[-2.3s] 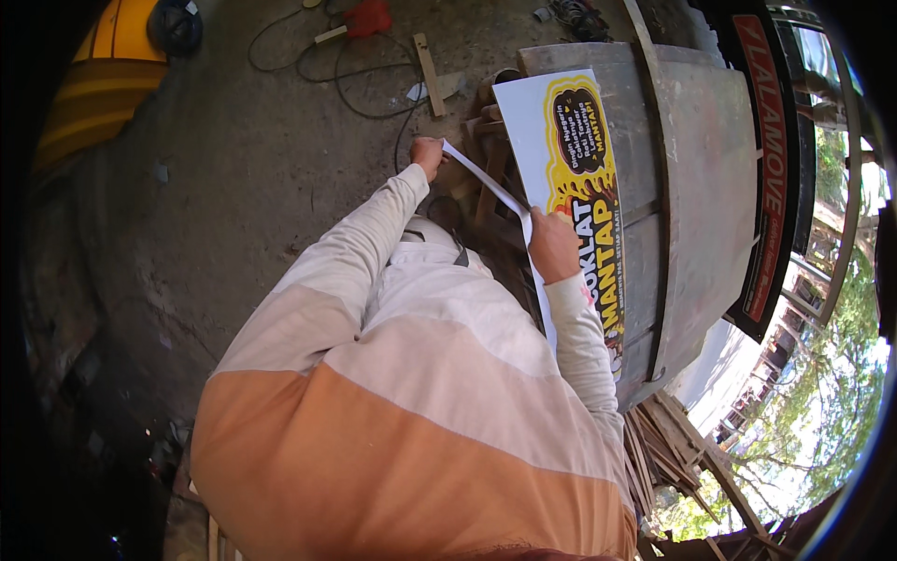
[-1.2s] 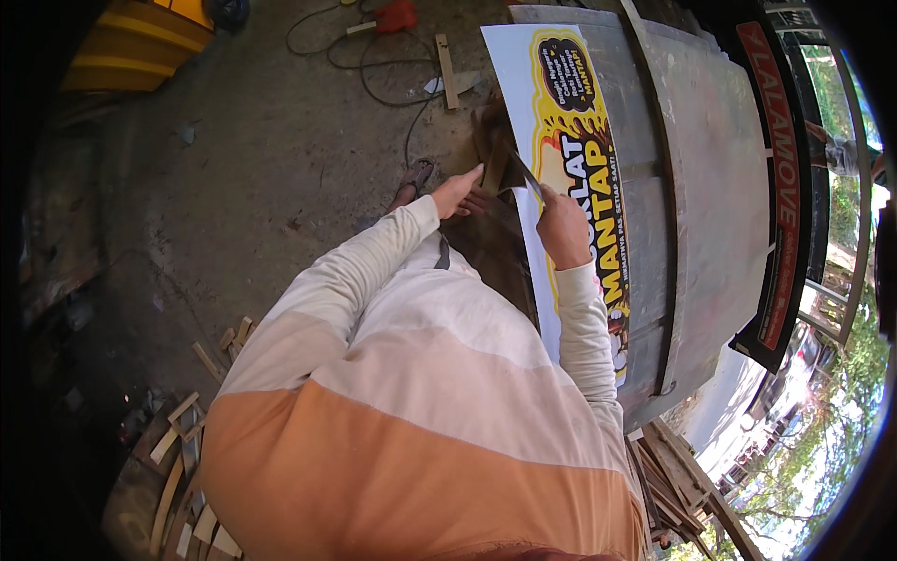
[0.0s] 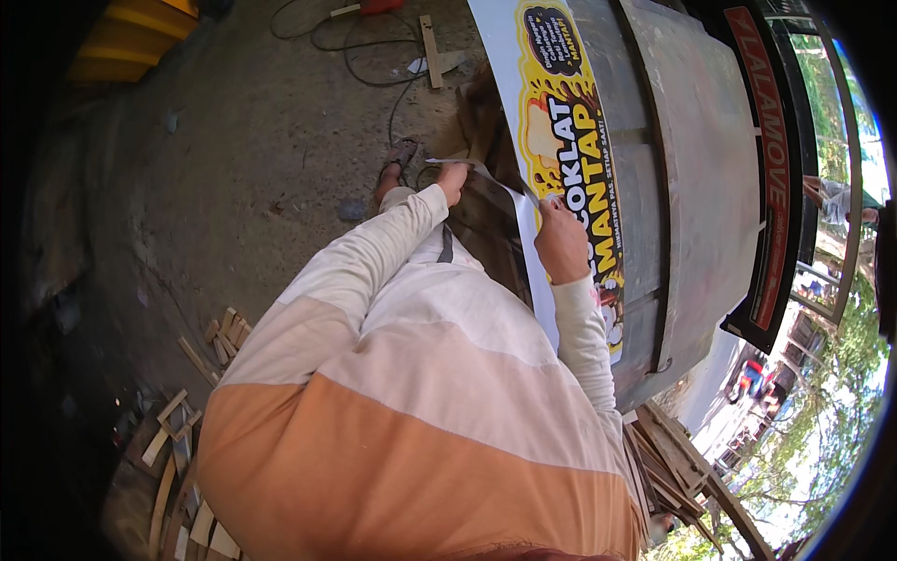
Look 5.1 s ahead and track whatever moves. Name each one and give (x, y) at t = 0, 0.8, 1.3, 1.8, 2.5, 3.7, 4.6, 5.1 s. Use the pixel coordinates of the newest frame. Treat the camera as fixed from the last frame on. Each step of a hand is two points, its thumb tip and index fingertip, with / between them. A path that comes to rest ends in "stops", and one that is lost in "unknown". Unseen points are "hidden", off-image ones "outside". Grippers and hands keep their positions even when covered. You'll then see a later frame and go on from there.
long knife with dark handle: (530, 191) (538, 232) (546, 254) (546, 281) (541, 302) (557, 350) (556, 365) (554, 377)
long white vinyl strip: (493, 180) (496, 239) (500, 253) (510, 281) (503, 274) (501, 297) (488, 361) (485, 404)
left hand: (472, 162)/(476, 163) (442, 170)/(446, 173) (429, 174)/(432, 177) (416, 175)/(418, 179) (401, 168)/(405, 172) (390, 163)/(393, 166) (366, 192)/(369, 196) (365, 226)/(368, 229)
right hand: (550, 221)/(542, 205) (556, 263)/(552, 253) (563, 289)/(557, 270) (556, 309)/(556, 300) (549, 320)/(548, 316) (561, 383)/(563, 368) (570, 392)/(566, 380) (566, 398)/(563, 386)

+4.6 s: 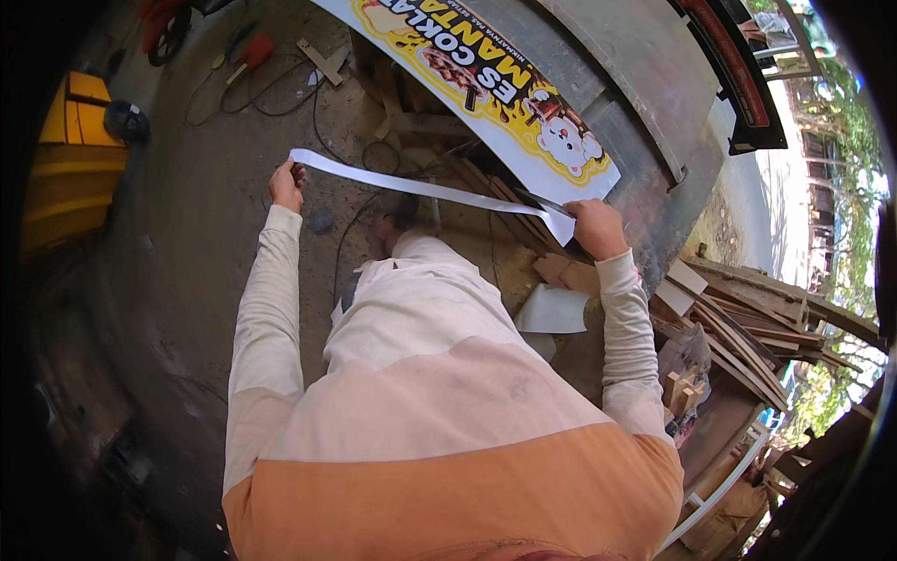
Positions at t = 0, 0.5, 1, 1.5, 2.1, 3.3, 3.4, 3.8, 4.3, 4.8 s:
Es Coklat Mantap sign board: (457, 50) (457, 50) (457, 50) (457, 50) (450, 55) (532, 22) (553, 28) (591, 86) (563, 104) (562, 107)
long knife with dark handle: (545, 202) (555, 220) (556, 236) (567, 269) (663, 265) (671, 234) (666, 245) (630, 288) (601, 303) (612, 241)
long white vinyl strip: (425, 189) (436, 214) (455, 223) (480, 244) (417, 180) stops
left hand: (291, 157)/(294, 159) (295, 177)/(299, 179) (322, 192)/(326, 193) (386, 206)/(383, 212) (477, 134)/(472, 139) (490, 99)/(500, 85) (502, 92)/(513, 82) (525, 102)/(537, 103) (500, 104)/(508, 108) (482, 123)/(482, 128)
right hand: (580, 222)/(567, 213) (584, 236)/(573, 226) (577, 243)/(574, 243) (591, 287)/(587, 284) (656, 310)/(654, 305) (644, 265)/(641, 271) (638, 275)/(635, 283) (598, 314)/(594, 323) (571, 326)/(568, 336) (587, 276)/(586, 287)

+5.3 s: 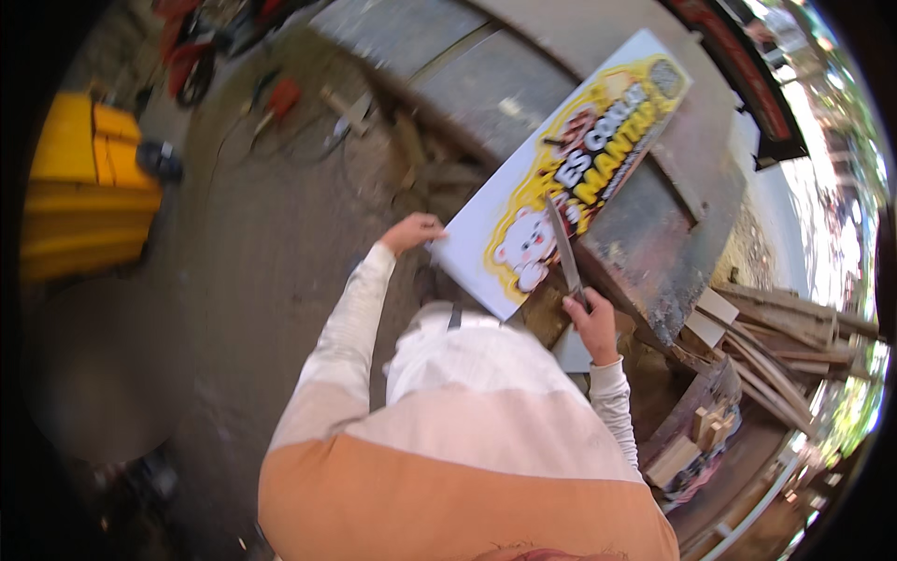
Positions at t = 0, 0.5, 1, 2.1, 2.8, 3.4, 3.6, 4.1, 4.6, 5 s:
Es Coklat Mantap sign board: (575, 156) (568, 176) (576, 162) stops
long knife with dark handle: (565, 252) (470, 261) (456, 257) (485, 294) (515, 319) (557, 359) (543, 359) (536, 352) (552, 360) (552, 355)
long white vinyl strip: (432, 252) hidden hidden (402, 258) (412, 256) (331, 220) (306, 224) (282, 186) (307, 189) (351, 208)
short white vinyl strip: hidden (478, 281) (489, 280) (484, 279) (470, 293) (277, 235) (287, 284) (317, 354) (217, 273) (364, 276)
left hand: (447, 235)/(444, 236) (434, 248)/(436, 250) (440, 249)/(440, 251) (438, 265)/(440, 267) (431, 272)/(433, 274) (224, 190)/(203, 175) (184, 166)/(167, 152) (236, 149)/(230, 163) (245, 161)/(237, 159) (233, 159)/(219, 159)
right hand: (568, 302)/(576, 310) (496, 289)/(494, 270) (483, 279)/(481, 265) (510, 309)/(511, 308) (530, 333)/(532, 334) (567, 378)/(568, 378) (559, 378)/(561, 378) (548, 387)/(550, 386) (559, 376)/(561, 375) (557, 371)/(559, 371)

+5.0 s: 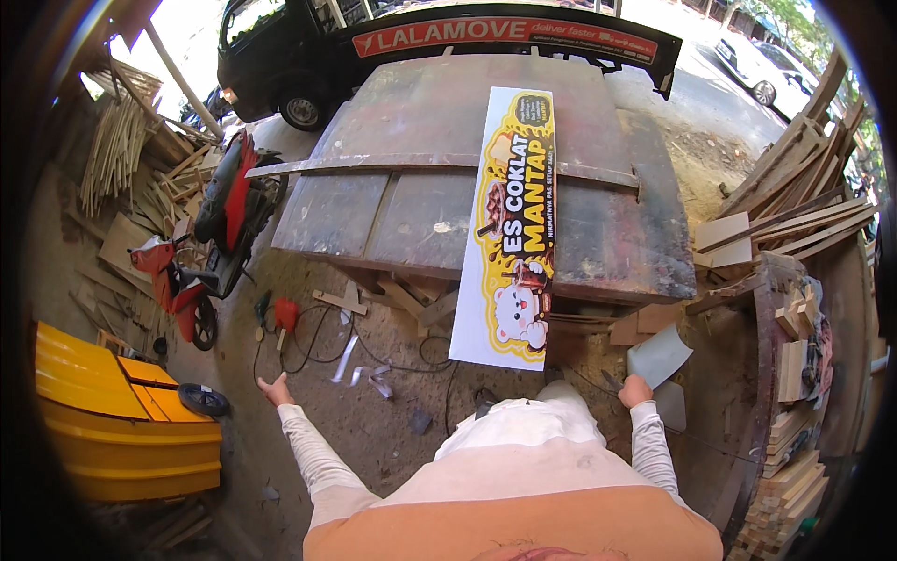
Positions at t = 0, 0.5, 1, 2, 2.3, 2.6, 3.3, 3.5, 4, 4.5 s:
Es Coklat Mantap sign board: (510, 220) (510, 220) (520, 220) (517, 213) (519, 205) (518, 209) (519, 203) (517, 207) (520, 192) (523, 185)
long knife with dark handle: (612, 381) (615, 382) (656, 370) (665, 316) (662, 312) (661, 305) (662, 304) hidden hidden hidden
left hand: (277, 370)/(265, 373) (433, 305)/(434, 306) (513, 235)/(489, 217) (487, 142)/(482, 155) (501, 142)/(487, 156) (504, 151)/(484, 161) (504, 150)/(489, 159) (504, 159)/(485, 160) (509, 178)/(483, 164) (510, 177)/(484, 163)
right hand: (625, 390)/(628, 389) (627, 395)/(629, 394) (648, 399)/(656, 393) (662, 325)/(666, 323) (660, 319)/(663, 318) (658, 310)/(662, 309) (657, 304)/(660, 302) (661, 295)/(667, 291) (623, 196)/(617, 179) (509, 144)/(495, 140)

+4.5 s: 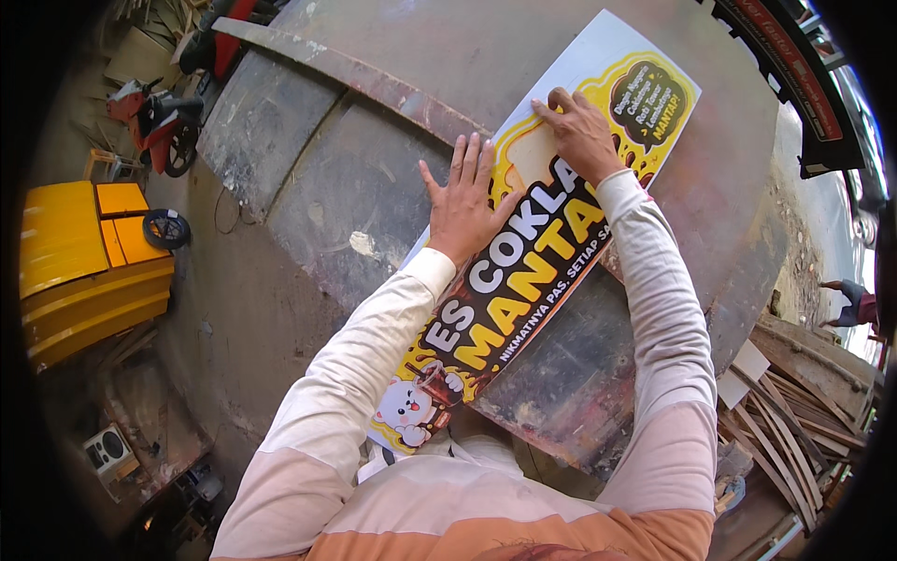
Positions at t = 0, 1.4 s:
right hand: (559, 125)/(537, 102) (538, 255)/(530, 225)

